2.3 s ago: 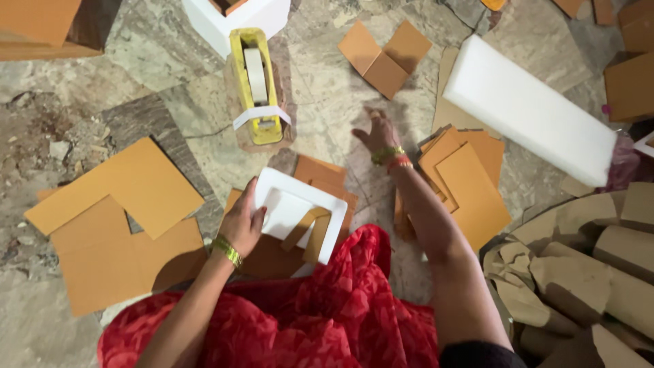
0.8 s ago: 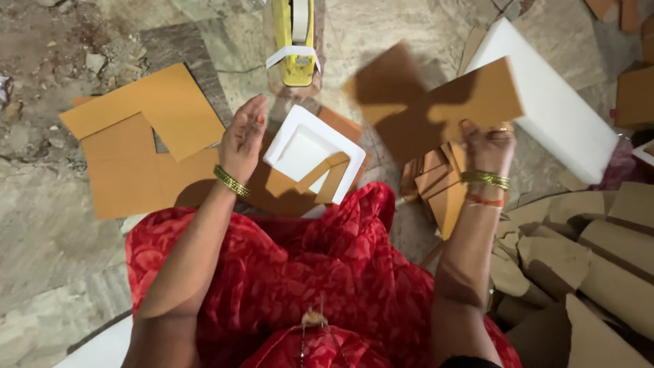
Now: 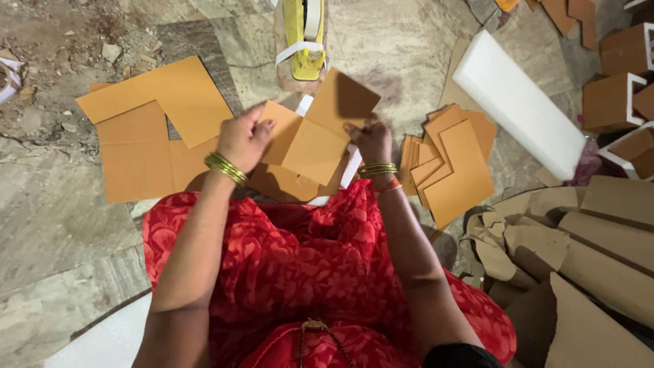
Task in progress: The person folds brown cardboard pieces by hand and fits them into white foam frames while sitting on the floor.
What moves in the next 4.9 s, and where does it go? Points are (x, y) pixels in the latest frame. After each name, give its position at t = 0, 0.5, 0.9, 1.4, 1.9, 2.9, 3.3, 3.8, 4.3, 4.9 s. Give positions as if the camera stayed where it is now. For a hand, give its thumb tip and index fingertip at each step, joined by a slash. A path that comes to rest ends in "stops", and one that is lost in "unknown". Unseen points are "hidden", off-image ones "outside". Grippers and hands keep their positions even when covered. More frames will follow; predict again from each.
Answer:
white foam frame: (306, 106) (306, 106) (339, 113) (342, 104) (342, 87) (349, 90) (352, 87) (350, 91) (356, 93) (348, 99)
creased brown cardboard piece: (317, 138) (318, 153) (320, 153) (324, 147) (324, 140) (327, 144) (332, 143) stops
left hand: (272, 123)/(272, 104) (301, 137)/(305, 120) (306, 141)/(292, 102) (306, 131)/(310, 108) (310, 148)/(308, 100) (302, 137)/(311, 103) (302, 139)/(307, 99) (310, 121)/(325, 90) stops
right hand: (347, 128)/(357, 130) (335, 142)/(344, 145) (332, 149)/(339, 135) (344, 140)/(350, 128) (340, 132)/(349, 129) (336, 130)/(349, 123) (342, 134)/(356, 91) (339, 131)/(349, 105) (365, 133)/(372, 125) (362, 134)/(369, 127)

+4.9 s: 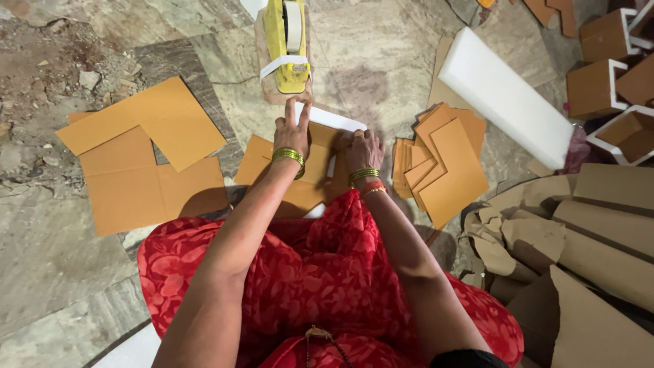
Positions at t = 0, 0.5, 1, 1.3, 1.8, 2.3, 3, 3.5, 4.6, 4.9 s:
white foam frame: (332, 122) (332, 122) (332, 122) (324, 132) (309, 147) (317, 147) (319, 147) (326, 150) (311, 139) (309, 141)
creased brown cardboard piece: (321, 156) (322, 156) (323, 155) (319, 164) (309, 178) (310, 181) (309, 181) (316, 186) (306, 173) (306, 173)
left hand: (296, 138)/(308, 103) (298, 137)/(309, 102) (299, 138)/(309, 99) (290, 151)/(299, 113) (280, 164)/(282, 134) (287, 160)/(300, 133) (289, 164)/(300, 136) (294, 167)/(310, 138) (290, 154)/(295, 129) (283, 146)/(295, 128)
right hand: (350, 144)/(356, 136) (346, 144)/(351, 142) (345, 149)/(351, 151) (337, 145)/(344, 148) (327, 160)/(330, 156) (330, 170)/(336, 170) (324, 184)/(328, 180) (345, 193)/(353, 194) (334, 145)/(335, 146) (327, 154)/(331, 144)

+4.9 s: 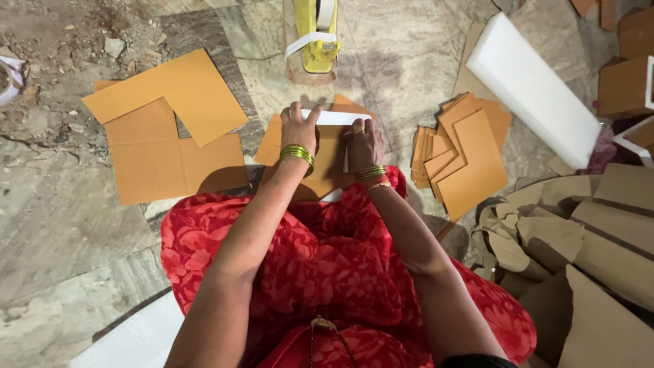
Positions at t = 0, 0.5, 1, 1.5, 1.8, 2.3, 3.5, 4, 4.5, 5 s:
white foam frame: (333, 120) (332, 119) (334, 121) (332, 120) (329, 119) (325, 117) (316, 105) (310, 104) (325, 112) (338, 112)
creased brown cardboard piece: (328, 153) (329, 155) (330, 154) (331, 152) (330, 153) (326, 152) (320, 143) (316, 144) (322, 148) (324, 144)
left hand: (307, 124)/(320, 106) (316, 132)/(320, 107) (317, 137)/(316, 111) (326, 186)/(324, 116) (305, 183)/(309, 118) (295, 160)/(316, 116) (289, 152)/(301, 113) (288, 157)/(299, 115) (313, 114)/(323, 100) (315, 116)/(331, 98)
right hand: (351, 134)/(356, 124) (348, 131)/(347, 112) (343, 128)/(359, 101) (336, 133)/(360, 97) (339, 139)/(357, 96) (333, 135)/(349, 105) (334, 120)/(333, 119) (326, 119)/(333, 111) (330, 123)/(338, 108) (370, 119)/(386, 107)

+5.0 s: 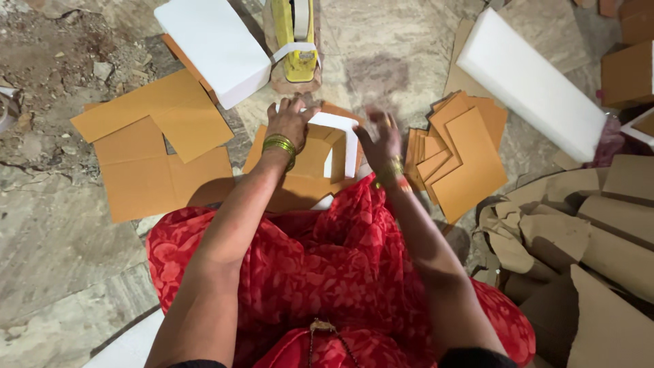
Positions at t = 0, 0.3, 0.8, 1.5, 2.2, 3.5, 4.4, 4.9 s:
white foam frame: (325, 122) (322, 114) (315, 112) stops
left hand: (302, 127)/(317, 108) (291, 120)/(305, 103) (285, 125)/(297, 102) (286, 127)/(299, 104) (316, 127)/(305, 105) (318, 121)/(322, 98) stops
right hand: (356, 127)/(371, 115) (339, 192)/(344, 192) (310, 186)/(311, 167) (322, 166)/(324, 148) (319, 163)/(318, 141) (335, 177)/(331, 163) (328, 170)/(325, 172) (322, 157)/(319, 155)

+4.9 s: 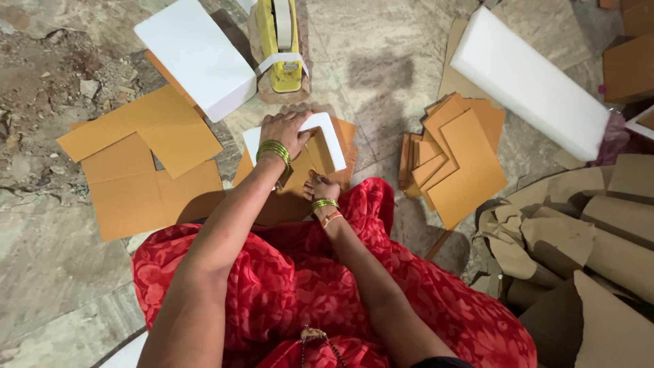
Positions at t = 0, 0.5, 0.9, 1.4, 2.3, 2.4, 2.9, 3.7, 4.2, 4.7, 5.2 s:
white foam frame: (296, 126) (295, 124) (297, 128) (297, 126) (284, 126) (284, 126) (284, 127) (353, 130) (324, 127) (338, 127) (301, 146)
creased brown cardboard piece: (307, 158) (308, 156) (307, 163) (303, 160) (295, 159) (295, 160) (296, 159) (374, 168) (348, 166) (360, 168) (324, 179)
stack of L-shaped cardboard sheets: (290, 202) (290, 202) (290, 202) (290, 202) (290, 202) (290, 202) (290, 202) (294, 190) (282, 190) (278, 177) (261, 172)
left hand: (305, 134)/(306, 115) (306, 134)/(308, 113) (295, 128)/(308, 114) (294, 145)/(285, 99) (274, 163)/(250, 128) (269, 164)/(249, 127) (276, 165)/(252, 128) (261, 193)/(244, 175) (245, 155)/(239, 157) (235, 150)/(233, 153) (225, 151)/(222, 151)
right hand: (311, 169)/(307, 167) (344, 153)/(354, 144) (304, 145)/(326, 107) (305, 140)/(318, 114) (301, 146)/(312, 105) (302, 149)/(308, 114) (297, 144)/(302, 118) (387, 152)/(402, 145) (358, 142)/(367, 127) (367, 152)/(382, 137) (336, 155)/(338, 142)

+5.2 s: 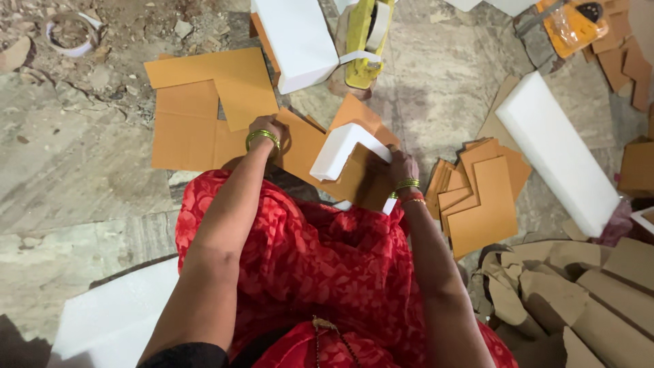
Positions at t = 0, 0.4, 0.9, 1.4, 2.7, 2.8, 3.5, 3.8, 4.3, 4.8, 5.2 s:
white foam frame: (352, 141) (345, 143) (344, 142) (355, 144) (368, 150) (368, 150) (356, 143) (360, 122) (371, 117) (377, 121) (379, 125)
creased brown cardboard piece: (364, 178) (361, 179) (358, 180) (352, 180) (359, 176) (359, 176) (357, 177) (361, 156) (367, 147) (379, 139) (384, 153)
stack of L-shaped cardboard sheets: (310, 153) (306, 153) (304, 152) (327, 150) (358, 122) (361, 119) (359, 156) stops
strip of clear tape: hidden hidden hidden hidden hidden hidden hidden hidden (375, 62) (354, 136) hidden
left hand: (282, 125)/(277, 124) (285, 126)/(280, 125) (285, 126)/(280, 120) (343, 169)/(324, 137) (332, 157)/(343, 122) (332, 157)/(342, 121) (338, 150)/(347, 118) (343, 129)/(345, 101) (343, 125)/(346, 98) (346, 124)/(350, 99) (350, 130)/(352, 103)
right hand: (382, 159)/(387, 148) (372, 161)/(383, 148) (371, 159)/(379, 148) (361, 164)/(375, 150) (364, 123)/(375, 112) (366, 121)/(376, 114) (359, 156)/(363, 136) (365, 127)/(368, 113) (380, 56)/(378, 64) (369, 146)/(359, 146) (348, 140)/(348, 138)

